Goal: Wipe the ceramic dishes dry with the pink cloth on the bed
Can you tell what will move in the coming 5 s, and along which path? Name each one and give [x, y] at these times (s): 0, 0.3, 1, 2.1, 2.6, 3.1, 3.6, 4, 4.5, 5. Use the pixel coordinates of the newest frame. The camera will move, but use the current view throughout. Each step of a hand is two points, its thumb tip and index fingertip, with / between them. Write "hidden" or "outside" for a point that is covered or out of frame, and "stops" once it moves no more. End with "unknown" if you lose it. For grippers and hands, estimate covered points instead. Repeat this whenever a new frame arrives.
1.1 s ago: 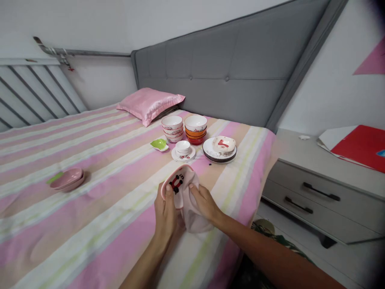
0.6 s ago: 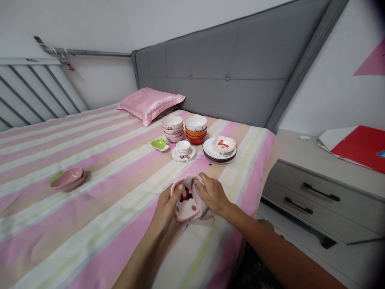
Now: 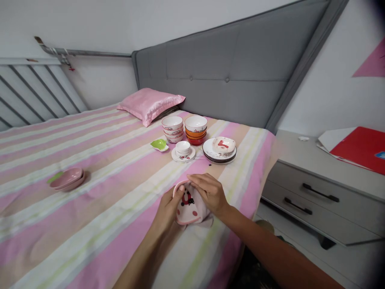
pink square dish with cat print: [188, 202] [182, 197] [176, 188] [189, 208] [184, 202] [177, 193] [185, 186] [183, 198] stops
pale pink cloth: [204, 213] [200, 207] [194, 212] [204, 217] [200, 211] [194, 212] [198, 212] [198, 217] [203, 220] [202, 221]
left hand: [183, 186]/[190, 187] [179, 183]/[185, 182] [171, 185]/[175, 178] [187, 189]/[190, 198] [180, 186]/[187, 193] [171, 183]/[178, 186] [181, 188]/[182, 181] [178, 181]/[181, 180] [178, 181]/[183, 182] [178, 184]/[185, 181]
right hand: [195, 183]/[187, 175] [195, 180]/[192, 170] [190, 185]/[187, 188] [191, 188]/[185, 184] [195, 182]/[189, 177] [193, 185]/[193, 188] [197, 180]/[192, 185] [194, 182]/[196, 184] [198, 178]/[194, 173] [194, 183]/[194, 185]

